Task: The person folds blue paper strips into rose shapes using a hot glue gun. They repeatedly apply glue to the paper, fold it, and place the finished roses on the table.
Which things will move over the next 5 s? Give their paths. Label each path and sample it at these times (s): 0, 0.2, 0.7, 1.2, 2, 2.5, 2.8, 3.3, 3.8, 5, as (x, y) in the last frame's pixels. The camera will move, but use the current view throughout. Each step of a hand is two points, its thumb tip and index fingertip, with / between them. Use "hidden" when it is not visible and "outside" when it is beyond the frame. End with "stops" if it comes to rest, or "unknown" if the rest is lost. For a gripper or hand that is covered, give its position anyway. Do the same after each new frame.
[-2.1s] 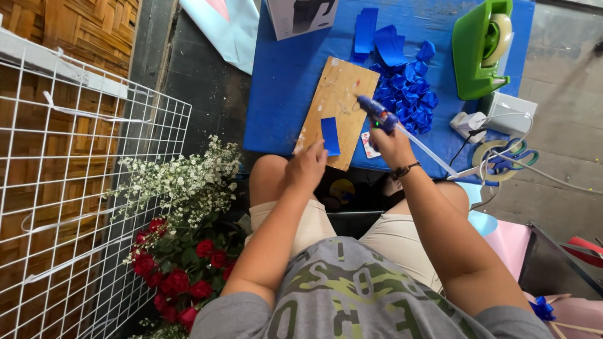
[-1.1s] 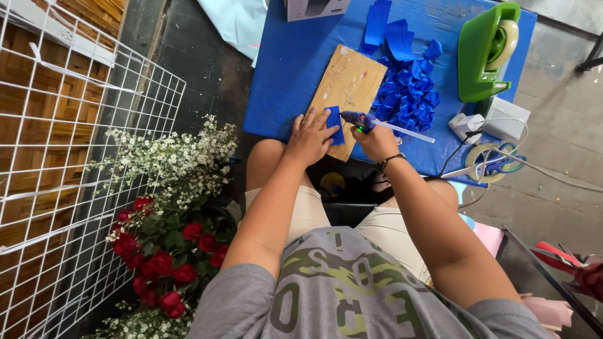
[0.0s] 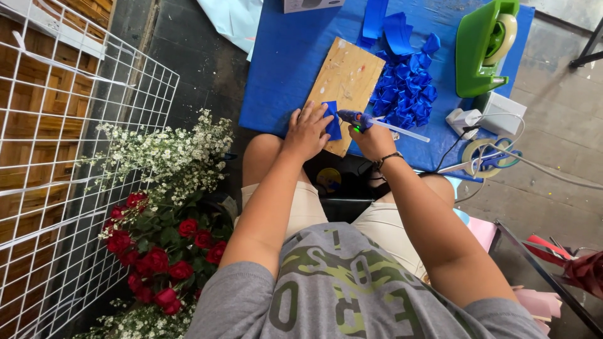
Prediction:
blue hot glue gun: (357, 119) (357, 121) (358, 128) (359, 135) (360, 135) (360, 140) (355, 138) (362, 143) (360, 139) (365, 99)
left hand: (327, 137)/(332, 118) (327, 137)/(332, 118) (327, 137)/(332, 117) (327, 137)/(332, 117) (327, 138)/(332, 118) (330, 137)/(338, 111) (395, 164)/(390, 148) (383, 147)/(383, 137) (325, 140)/(330, 125) (332, 145)/(334, 137)
right hand: (347, 130)/(357, 129) (350, 133)/(357, 131) (350, 138)/(362, 136) (352, 144)/(361, 143) (353, 145)/(361, 144) (354, 148)/(362, 147) (350, 149)/(359, 147) (351, 149)/(359, 147) (354, 148)/(362, 148) (355, 112)/(363, 111)

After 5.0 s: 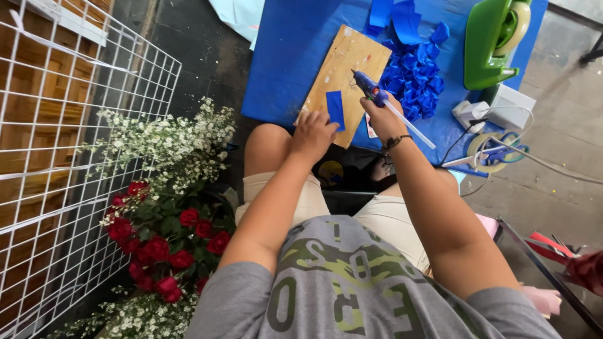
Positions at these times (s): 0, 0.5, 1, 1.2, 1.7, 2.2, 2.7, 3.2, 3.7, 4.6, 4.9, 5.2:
blue ribbon strip: (335, 110) (329, 115) (325, 115) (325, 116) (320, 119) (323, 121) (321, 122) (321, 122) (321, 122) (326, 121) (333, 122) (333, 119)
left hand: (335, 135)/(337, 127) (320, 126)/(319, 132) (311, 112)/(308, 113) (316, 112)/(317, 118) (311, 109)/(317, 117) (315, 111)/(319, 115) (317, 114)/(320, 117) (317, 114)/(319, 116) (316, 112)/(318, 117) (322, 115)/(319, 119) (326, 117)/(325, 114) (327, 116)/(326, 114)
right hand: (360, 101)/(368, 101) (352, 110)/(365, 89) (353, 135)/(352, 129) (338, 114)/(334, 102) (333, 107)/(334, 104) (337, 118)/(330, 114) (335, 126)/(333, 124) (334, 125)/(334, 128) (334, 126)/(333, 128) (338, 135)/(332, 122) (351, 144)/(347, 134) (361, 152)/(358, 147)

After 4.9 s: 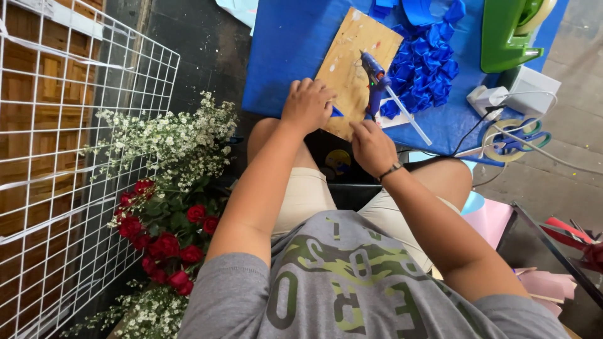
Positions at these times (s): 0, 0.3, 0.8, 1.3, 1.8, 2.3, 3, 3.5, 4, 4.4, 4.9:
blue hot glue gun: (375, 73) (375, 73) (399, 72) (402, 63) (376, 57) (374, 59) stops
blue ribbon strip: (335, 111) (336, 107) (333, 111) (333, 111) (326, 105) (322, 100) (334, 114) (346, 113) (351, 113) (356, 112) (354, 107)
left hand: (328, 106)/(327, 103) (329, 105)/(329, 103) (328, 107)/(326, 106) (326, 107)/(326, 106) (325, 99)/(325, 99) (317, 91)/(314, 83) (333, 114)/(325, 95) (348, 118)/(339, 96) (357, 121)/(343, 99) (373, 129)/(348, 96) (363, 115)/(337, 82)
right hand: (355, 135)/(351, 124) (366, 143)/(363, 137) (376, 92)/(388, 103) (383, 89)/(398, 92) (354, 87)/(379, 83) (362, 93)/(389, 75) (351, 130)/(353, 125) (360, 126)/(361, 114) (373, 119)/(372, 108) (377, 119)/(378, 111) (375, 128)/(382, 101)

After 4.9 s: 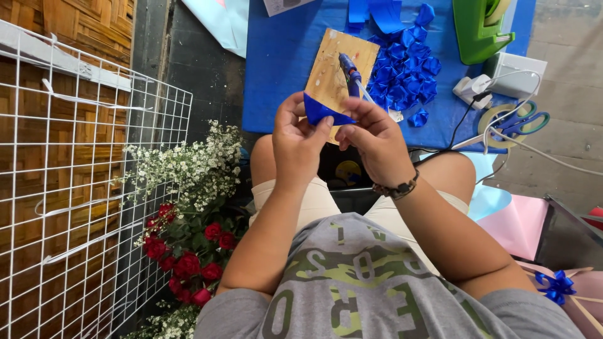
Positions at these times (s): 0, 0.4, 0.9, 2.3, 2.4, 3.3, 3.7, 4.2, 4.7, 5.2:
blue ribbon strip: (322, 112) (334, 109) (348, 110) (354, 126) (354, 125) (354, 127) (353, 125) (360, 131) (362, 124) (369, 126)
left hand: (329, 117)/(303, 93) (339, 124)/(317, 86) (347, 127)/(327, 85) (363, 141)/(346, 97) (364, 142)/(349, 100) (365, 143)/(351, 105) (362, 140)/(347, 103) (365, 148)/(349, 106) (360, 142)/(344, 107) (364, 142)/(347, 106)
right hand: (344, 128)/(348, 104) (358, 128)/(353, 130) (358, 129)/(362, 116) (370, 109)/(368, 103) (367, 112)/(369, 102) (379, 125)/(372, 129) (382, 132)/(366, 131) (375, 134)/(373, 134) (373, 128)/(367, 132) (366, 141)/(368, 134)

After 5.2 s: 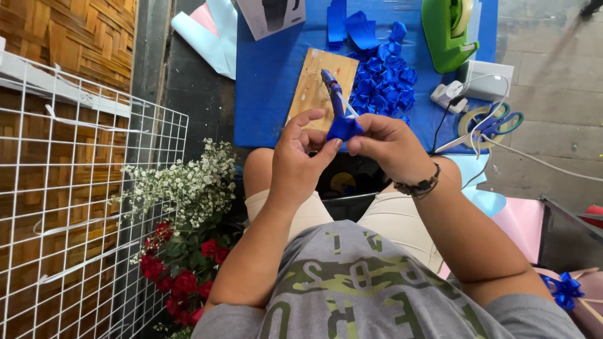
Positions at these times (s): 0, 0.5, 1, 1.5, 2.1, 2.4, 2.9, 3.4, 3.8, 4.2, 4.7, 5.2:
blue hot glue gun: (333, 89) (333, 89) (333, 89) (333, 89) (333, 89) (333, 89) (333, 89) (333, 89) (336, 89) (343, 95) (396, 133) (405, 116)
blue ribbon strip: (344, 129) (350, 128) (352, 124) (320, 87) outside hidden hidden hidden hidden hidden hidden hidden
blue ribbon strip: hidden hidden hidden hidden hidden hidden hidden hidden hidden (340, 19) (339, 13) (319, 77)
small white and red card: (361, 125) (361, 125) (361, 125) (361, 125) (361, 125) (361, 125) (361, 125) (363, 122) (364, 112) stops
left hand: (339, 143)/(322, 112) (348, 142)/(333, 110) (351, 139)/(337, 106) (320, 103)/(308, 78) outside (377, 46)/(362, 30) (320, 67)/(318, 59) (298, 96)/(297, 89) (304, 66)/(306, 57) (328, 42)/(332, 34) (327, 42)/(332, 44) (317, 96)/(315, 95)
right hand: (344, 143)/(345, 138) (355, 133)/(356, 135) (358, 127)/(358, 132) (362, 174)/(353, 162) (404, 206)/(397, 198) (402, 203)/(395, 196) (396, 159)/(392, 152) (380, 111)/(380, 102) (343, 123)/(362, 98) (342, 112)/(348, 104) (386, 156)/(390, 152) (392, 136)/(388, 124)

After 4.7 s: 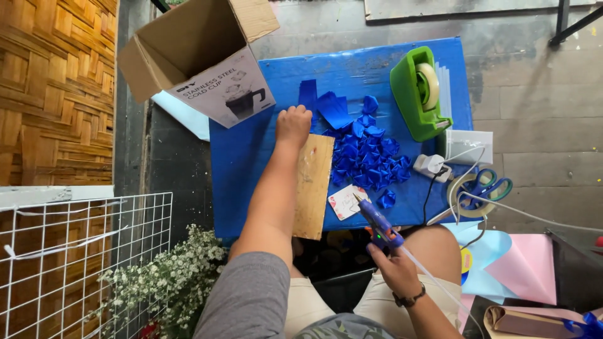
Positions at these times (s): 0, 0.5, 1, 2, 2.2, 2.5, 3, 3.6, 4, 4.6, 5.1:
blue hot glue gun: (379, 223) (383, 217) (316, 199) (309, 196) (310, 197) (288, 208) (281, 215) (309, 199) (308, 200) (304, 204) (311, 208)
blue ribbon strip: (307, 96) (292, 169) (288, 197) (289, 201) (288, 203) (288, 202) (288, 202) (290, 202) (295, 199) stops
left hand: (299, 122)/(305, 124) (293, 186)/(291, 186) (289, 205)/(287, 193) (295, 212)/(288, 197) (296, 213)/(288, 197) (327, 233)/(313, 219) (300, 234)/(298, 226) (286, 212)/(283, 202) (292, 218)/(289, 205) stops
right hand: (372, 247)/(377, 237) (374, 232)/(369, 218) (312, 212)/(321, 218) (305, 204)/(322, 197) (307, 206)/(324, 201) (308, 212)/(318, 204) (306, 215)/(318, 209) (307, 206)/(320, 204) (306, 204)/(320, 203) (301, 207)/(315, 205) (308, 209)/(322, 208)

